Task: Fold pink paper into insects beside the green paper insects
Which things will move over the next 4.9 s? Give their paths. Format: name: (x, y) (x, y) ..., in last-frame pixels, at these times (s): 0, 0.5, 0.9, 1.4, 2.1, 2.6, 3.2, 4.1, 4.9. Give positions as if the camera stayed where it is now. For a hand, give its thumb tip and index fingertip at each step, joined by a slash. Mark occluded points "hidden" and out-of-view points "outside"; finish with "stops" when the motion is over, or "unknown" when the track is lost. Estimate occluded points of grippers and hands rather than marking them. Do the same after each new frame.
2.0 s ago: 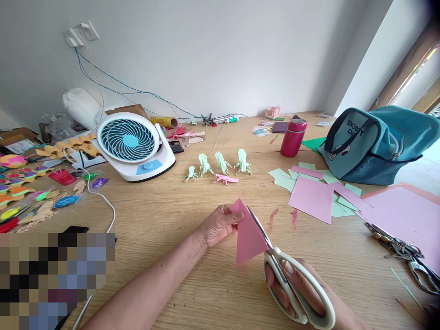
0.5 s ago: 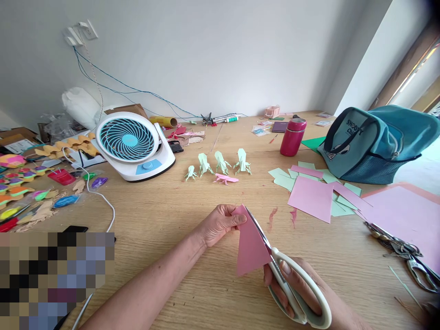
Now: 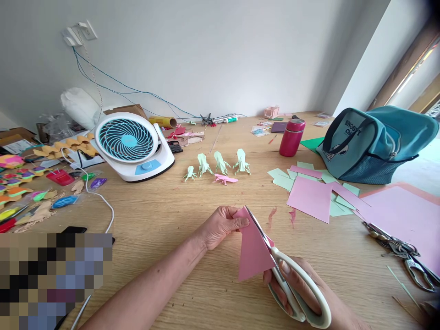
white-handled scissors: (279, 264) (278, 262) (278, 258) (289, 229) (285, 228) stops
pink paper folded into a triangle: (252, 247) (251, 251) (253, 254) (245, 240) (247, 248) (243, 240) (245, 238) (258, 251) (262, 237)
pink paper offcut strip: hidden hidden hidden (260, 233) (264, 229) (326, 192) (348, 201) stops
left hand: (253, 222)/(249, 228) (253, 224)/(249, 230) (256, 227)/(253, 232) (249, 216)/(234, 222) (255, 223)/(252, 220) (248, 213)/(245, 213) (245, 208)/(239, 212) (251, 216)/(248, 229) (267, 239)/(267, 237)
right hand: (276, 261)/(270, 290) (275, 261)/(276, 297) (276, 257)/(286, 298) (284, 238)/(300, 251) (281, 239)/(283, 250) (346, 204)/(342, 213) (282, 231)/(277, 225) (274, 243)/(293, 263) (274, 241)/(290, 259)

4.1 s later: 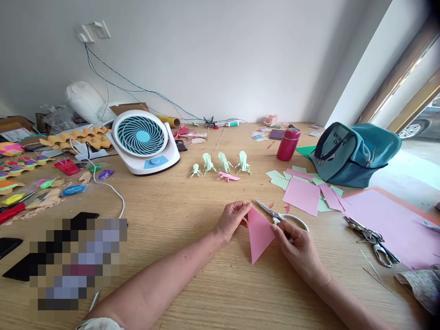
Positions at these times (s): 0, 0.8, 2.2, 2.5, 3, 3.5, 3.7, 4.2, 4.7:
pink paper folded into a triangle: (258, 233) (262, 222) (261, 224) stops
left hand: (254, 204)/(250, 216) (267, 221)/(266, 223) (265, 224)/(263, 227) (264, 225)/(262, 228) (263, 223)/(262, 228) (265, 226)/(261, 230) (266, 228)/(262, 231) (263, 220)/(260, 226) (264, 221)/(259, 227)

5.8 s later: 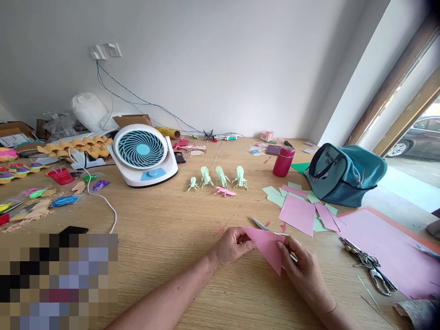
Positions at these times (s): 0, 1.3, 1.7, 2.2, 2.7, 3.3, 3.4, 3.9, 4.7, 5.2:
pink paper folded into a triangle: (269, 246) (268, 246) (272, 240) (270, 237) (265, 238) (261, 237) (260, 237) (257, 245) (241, 238) (243, 232)
left hand: (261, 244)/(260, 244) (263, 251)/(260, 248) (259, 241)/(252, 245) (252, 231)/(249, 237) (247, 225)/(242, 233) (256, 241)/(255, 244) (256, 241)/(253, 244) (249, 242)/(249, 247) (239, 233)/(240, 235) (245, 251)/(249, 234)
right hand: (279, 245)/(283, 257) (266, 255)/(272, 265) (273, 252)/(276, 259) (274, 251)/(285, 266) (270, 255)/(288, 272) (266, 258)/(282, 279) (265, 258)/(279, 279) (257, 273)/(266, 287) (238, 260)/(241, 269) (239, 260)/(246, 268)

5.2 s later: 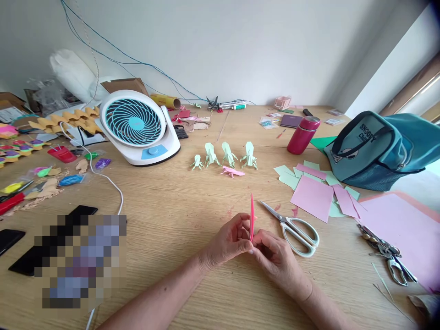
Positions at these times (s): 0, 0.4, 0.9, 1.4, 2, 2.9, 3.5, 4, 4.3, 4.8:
pink paper folded into a triangle: (252, 220) (250, 221) (252, 221) (255, 223) (249, 234) (253, 229) (248, 233) (248, 236) (253, 238) (254, 229)
left hand: (255, 246)/(258, 222) (257, 251)/(260, 222) (256, 244)/(259, 231) (259, 243)/(261, 225) (267, 268)/(242, 201) (252, 236)/(254, 221) (245, 224)/(245, 218) (242, 219)/(235, 210) (246, 224)/(242, 223) (242, 219)/(239, 221)
right hand: (247, 248)/(254, 255) (247, 248)/(254, 255) (250, 246)/(254, 255) (265, 238)/(265, 248) (261, 243)/(262, 251) (265, 235)/(274, 247) (265, 235)/(268, 245) (266, 233)/(266, 240) (269, 230)/(267, 238) (274, 224)/(272, 226)

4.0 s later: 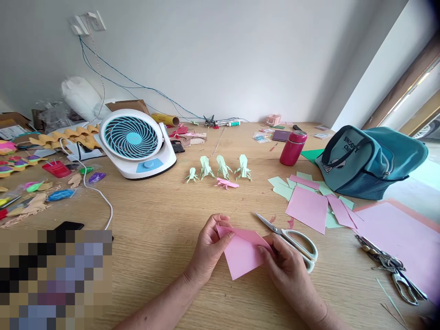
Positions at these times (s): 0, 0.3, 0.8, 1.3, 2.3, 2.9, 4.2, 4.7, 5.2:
pink paper folded into a triangle: (242, 250) (247, 253) (248, 243) (249, 246) (250, 246) (249, 245) (245, 256) (245, 264) (239, 271)
left hand: (235, 232)/(228, 222) (239, 237)/(235, 236) (235, 232)/(232, 235) (240, 237)/(237, 237) (231, 232)/(233, 234) (225, 231)/(234, 232) (236, 240)/(239, 244) (235, 245)/(247, 249) (236, 246)/(246, 250)
right hand: (260, 246)/(261, 255) (263, 243)/(262, 252) (268, 236)/(266, 239) (268, 238)/(266, 237) (274, 238)/(268, 242) (275, 239)/(265, 240) (267, 250)/(255, 253) (266, 253)/(251, 254) (260, 261)/(245, 259)

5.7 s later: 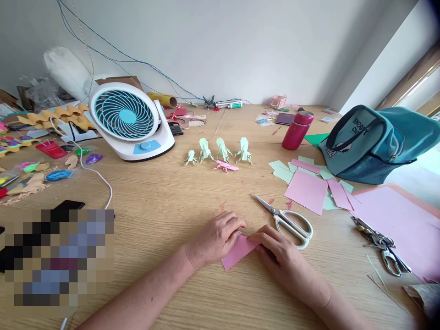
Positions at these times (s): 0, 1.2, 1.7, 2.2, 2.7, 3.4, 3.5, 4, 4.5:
left hand: (237, 231)/(244, 233) (250, 269)/(245, 251) (242, 252)/(240, 258) (242, 252)/(238, 261) (237, 251)/(244, 256) (239, 254)/(245, 258) (238, 254)/(245, 258) (239, 251)/(248, 253) (239, 249)/(246, 253)
right hand: (259, 245)/(247, 245) (253, 253)/(252, 257) (254, 251)/(252, 259) (255, 251)/(252, 259) (256, 252)/(253, 260) (257, 252)/(254, 261) (256, 252)/(253, 260) (255, 251)/(255, 261) (254, 248)/(253, 256)

